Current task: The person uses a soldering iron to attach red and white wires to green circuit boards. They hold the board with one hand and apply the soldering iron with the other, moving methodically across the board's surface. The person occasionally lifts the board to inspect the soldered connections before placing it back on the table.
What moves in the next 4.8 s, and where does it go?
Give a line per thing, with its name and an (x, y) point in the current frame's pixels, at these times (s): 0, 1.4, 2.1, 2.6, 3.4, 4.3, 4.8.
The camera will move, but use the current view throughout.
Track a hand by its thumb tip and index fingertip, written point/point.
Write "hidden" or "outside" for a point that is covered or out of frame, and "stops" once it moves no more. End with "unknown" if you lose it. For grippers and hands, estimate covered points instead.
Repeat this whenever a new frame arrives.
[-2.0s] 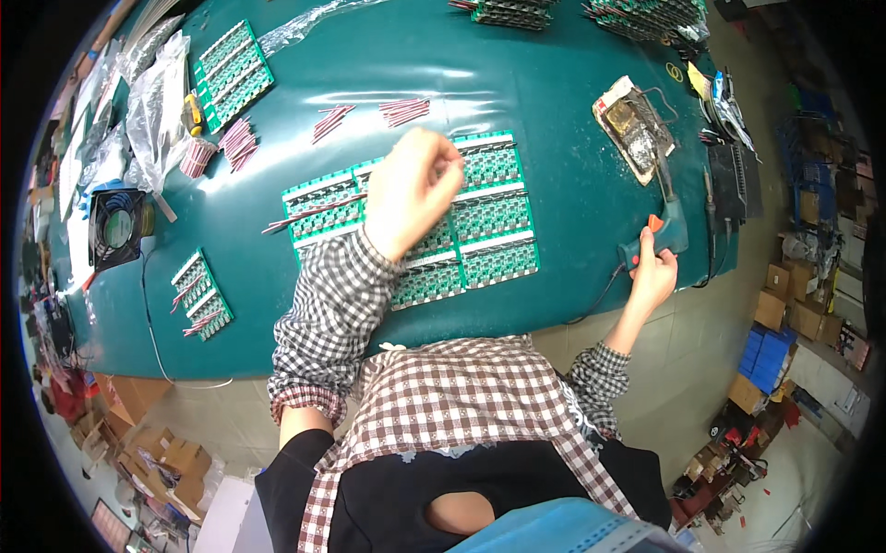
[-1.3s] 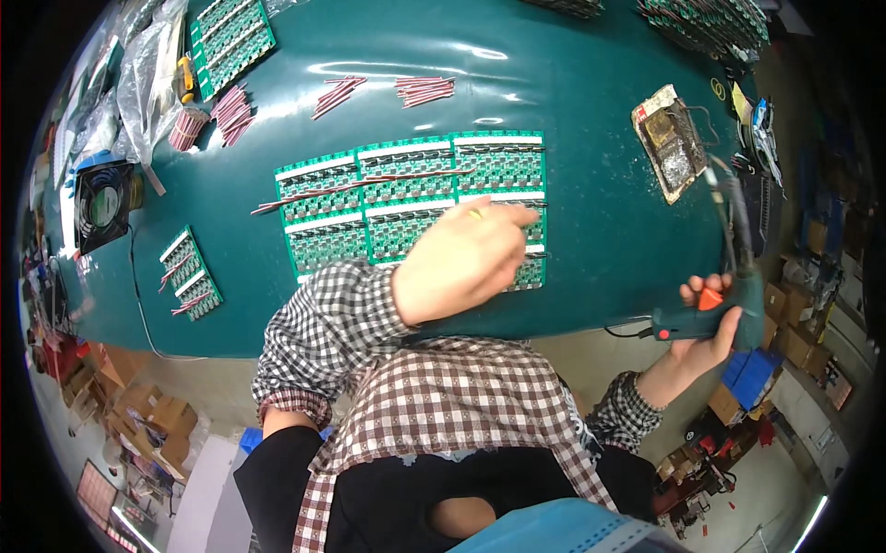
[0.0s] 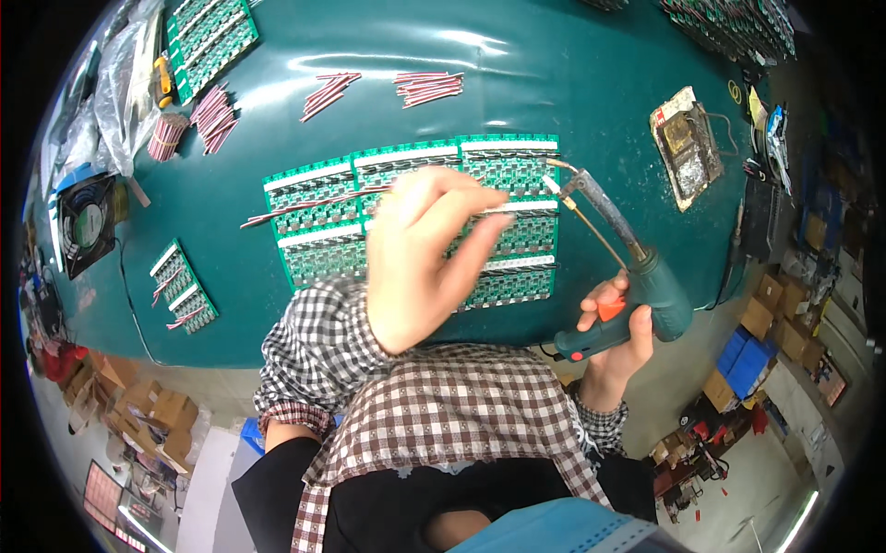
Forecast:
teal soldering gun with orange trigger: (648, 274) (645, 276) (647, 273) (654, 273) (662, 273) (636, 269) (623, 269)
short red and white wire: (487, 213) (463, 180) (465, 182) (461, 178) hidden hidden hidden
left hand: (496, 220)/(497, 196) (451, 195)/(445, 188) (458, 189)/(450, 183) (454, 191)/(447, 183) (470, 177)/(469, 171) (484, 177)/(477, 174) (481, 174)/(477, 173)
right hand: (648, 307)/(616, 277) (642, 312)/(616, 278) (644, 308)/(618, 275) (652, 306)/(628, 275) (655, 306)/(636, 272) (628, 306)/(617, 272) (611, 305)/(606, 270)

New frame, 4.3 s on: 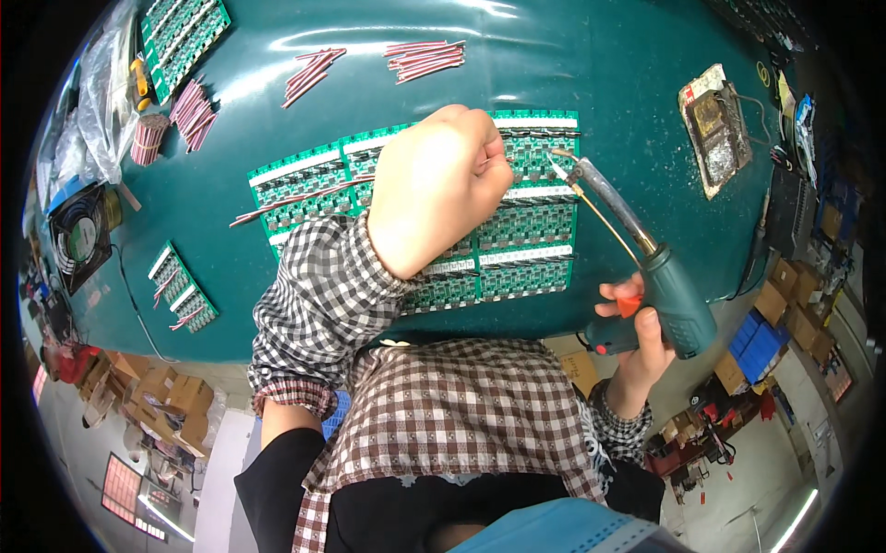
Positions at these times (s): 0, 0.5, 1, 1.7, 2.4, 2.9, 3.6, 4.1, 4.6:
teal soldering gun with orange trigger: (659, 265) (646, 265) (637, 262) (632, 260) (629, 260) (639, 263) (638, 262) (632, 260) (630, 260)
right hand: (649, 307)/(638, 266) (631, 306)/(626, 264) (612, 307)/(623, 265) (604, 305)/(616, 267) (602, 303)/(616, 266) (612, 307)/(624, 268) (614, 307)/(620, 277) (608, 304)/(611, 282) (604, 304)/(608, 285)

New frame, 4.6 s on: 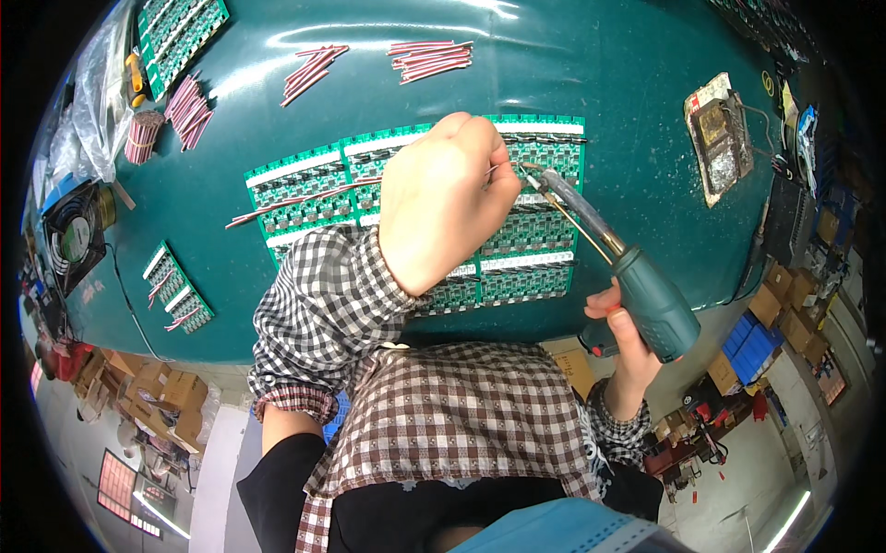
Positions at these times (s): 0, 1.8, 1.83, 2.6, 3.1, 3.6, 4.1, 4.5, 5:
teal soldering gun with orange trigger: (631, 265) (635, 271) (635, 271) (634, 270) (632, 267) (638, 269) (660, 261) (677, 252) (678, 249)
left hand: (496, 166)/(488, 160) (499, 168)/(493, 164) (499, 168)/(494, 164) (501, 168)/(495, 164) (500, 168)/(495, 164) (500, 168)/(494, 164) (498, 172)/(495, 166) (483, 215)/(510, 173) (483, 220)/(509, 175)
right hand: (605, 309)/(609, 290) (608, 313)/(613, 289) (608, 313)/(613, 288) (608, 312)/(615, 287) (606, 310)/(611, 289) (612, 313)/(619, 285) (652, 304)/(638, 270) (674, 289)/(650, 257) (676, 285)/(652, 254)

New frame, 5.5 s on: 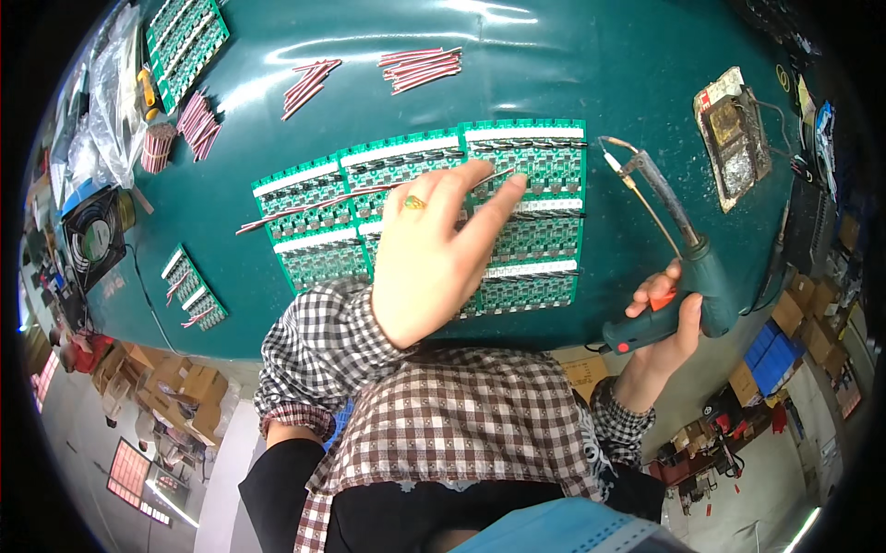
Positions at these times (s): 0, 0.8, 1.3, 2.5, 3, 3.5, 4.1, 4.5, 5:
teal soldering gun with orange trigger: (698, 259) (727, 268) hidden (707, 264) (654, 275) (693, 259) (660, 254) (659, 252) (700, 253)
green circuit board panel: (529, 218) (584, 241) (650, 364) (549, 214) (536, 218) (529, 223) stops
short red and white wire: (489, 178) (530, 211) (552, 370) hidden hidden (488, 176) (494, 179) (486, 178) (486, 178)
left hand: (482, 225)/(513, 182) (571, 174)/(550, 134) (602, 332)/(563, 194) (514, 131)/(499, 99) (491, 141)/(501, 103) (431, 125)/(433, 106) (482, 131)/(463, 114) (471, 128)/(454, 109) (430, 86)/(415, 83)
right hand: (700, 295)/(672, 265) (733, 289)/(710, 259) (721, 282)/(698, 252) (711, 289)/(685, 258) (658, 302)/(628, 270) (696, 289)/(667, 259) (668, 288)/(633, 256) (670, 287)/(633, 255) (704, 290)/(671, 257)

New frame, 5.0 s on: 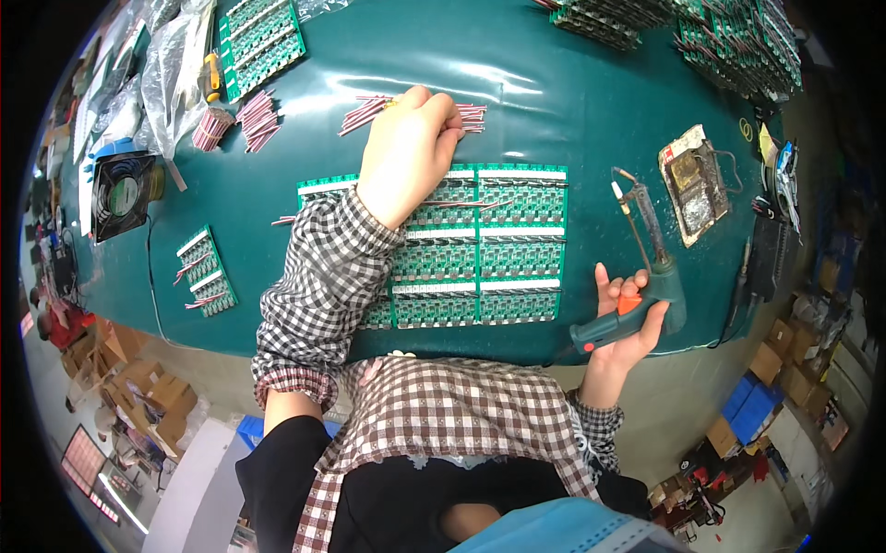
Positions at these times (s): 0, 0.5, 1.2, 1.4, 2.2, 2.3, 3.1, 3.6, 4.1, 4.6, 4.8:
teal soldering gun with orange trigger: (664, 276) (668, 279) (669, 278) (669, 278) (669, 278) (676, 274) (694, 265) (654, 235) (658, 242) (678, 288) (670, 291)
short red and white wire: hidden hidden hidden hidden (472, 118) (468, 113) (524, 205) (564, 259) (535, 238) (499, 218) (502, 206)
left hand: (459, 132)/(449, 128) (458, 127)/(452, 118) (458, 130)/(451, 122) (464, 129)/(456, 121) (459, 121)/(458, 110) (464, 116)/(458, 112) (541, 215)/(537, 205) (554, 265)/(560, 255) (543, 244)/(537, 237) (509, 215)/(508, 208) (511, 206)/(507, 203)
right hand: (669, 307)/(640, 282) (672, 308)/(643, 283) (672, 310)/(644, 284) (672, 311)/(644, 285) (669, 305)/(644, 279) (676, 303)/(650, 275) (665, 293)/(665, 257) (590, 256)/(623, 233) (599, 258)/(624, 237) (666, 328)/(654, 282) (662, 329)/(653, 287)

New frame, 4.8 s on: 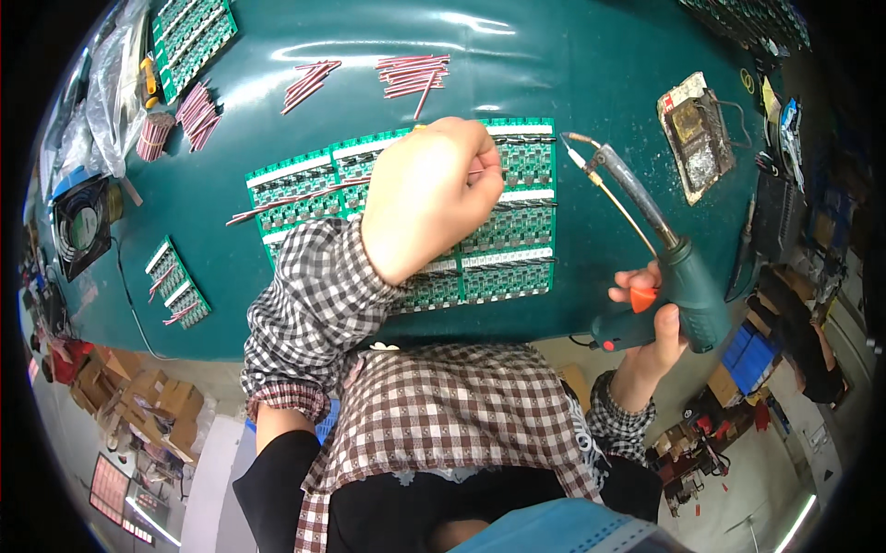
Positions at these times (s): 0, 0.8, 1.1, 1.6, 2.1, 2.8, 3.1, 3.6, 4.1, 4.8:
teal soldering gun with orange trigger: (678, 263) (654, 266) (642, 266) (634, 264) (627, 263) (623, 265) (620, 265) (619, 264) (622, 267) (629, 267)
right hand: (671, 308)/(658, 256) (644, 310)/(632, 268) (629, 309)/(622, 268) (617, 309)/(615, 268) (608, 310)/(610, 269) (592, 312)/(612, 274) (592, 312)/(611, 271) (599, 308)/(606, 273) (587, 314)/(616, 270) (598, 313)/(617, 277)

